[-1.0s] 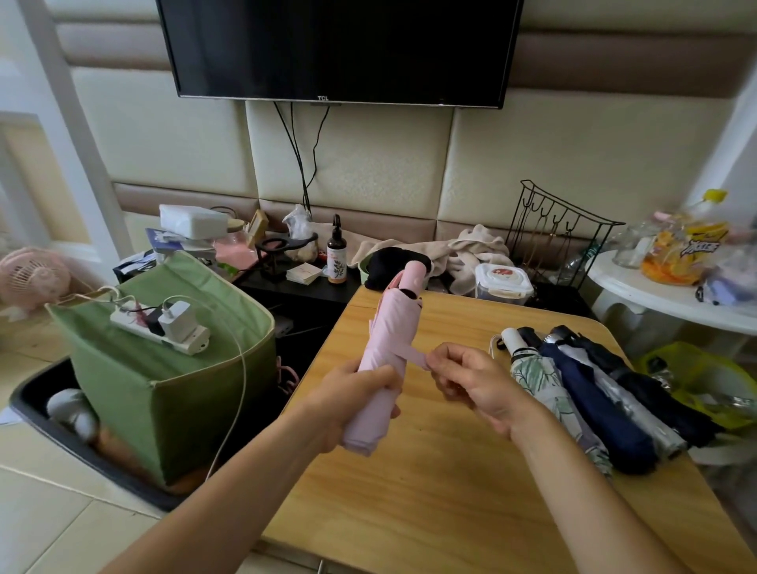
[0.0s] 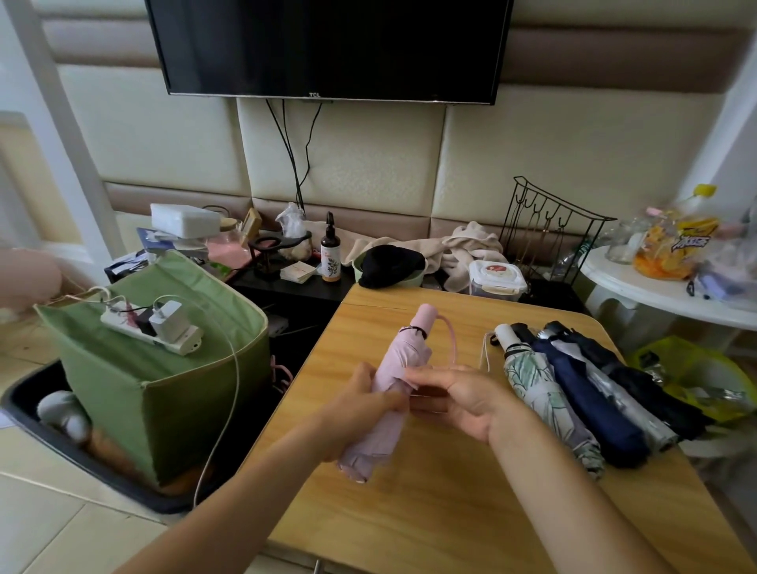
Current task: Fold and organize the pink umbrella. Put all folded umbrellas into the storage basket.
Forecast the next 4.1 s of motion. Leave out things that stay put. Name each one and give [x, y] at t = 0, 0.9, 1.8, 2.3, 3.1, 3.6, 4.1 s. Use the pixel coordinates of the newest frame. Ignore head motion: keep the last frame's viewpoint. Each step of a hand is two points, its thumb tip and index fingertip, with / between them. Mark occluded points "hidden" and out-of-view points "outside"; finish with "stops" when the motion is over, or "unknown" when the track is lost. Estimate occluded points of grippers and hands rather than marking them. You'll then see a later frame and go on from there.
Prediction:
pink folding umbrella: [389, 394] [384, 398] [424, 443] [512, 397] [531, 382] [546, 386] [578, 421]
white leaf-patterned umbrella: [546, 396] [546, 396] [546, 396] [546, 396] [546, 396] [546, 396] [565, 506]
black folding umbrella: [639, 383] [639, 383] [639, 383] [639, 383] [666, 390] [614, 407] [660, 453]
left hand: [412, 398]/[389, 386] [410, 370]/[409, 384] [463, 433]/[460, 448] [531, 385]/[510, 401] [552, 339]/[528, 360] [581, 346]/[525, 367] [610, 381]/[611, 406]
right hand: [397, 378]/[403, 379] [400, 364]/[397, 381] [430, 337]/[430, 369] [575, 348]/[578, 351] [635, 369]/[665, 388] [587, 339]/[593, 365] [600, 384]/[593, 415]

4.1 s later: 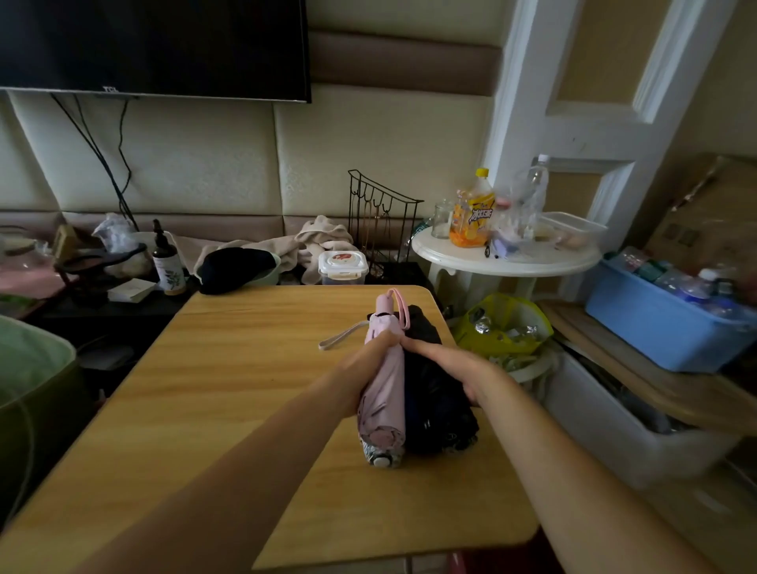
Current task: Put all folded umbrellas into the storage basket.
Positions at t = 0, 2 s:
pink folding umbrella: [383, 376] [479, 555]
black folding umbrella: [433, 385] [511, 555]
left hand: [400, 336]/[406, 357] [489, 537]/[473, 542]
right hand: [392, 340]/[403, 368] [490, 538]/[497, 538]

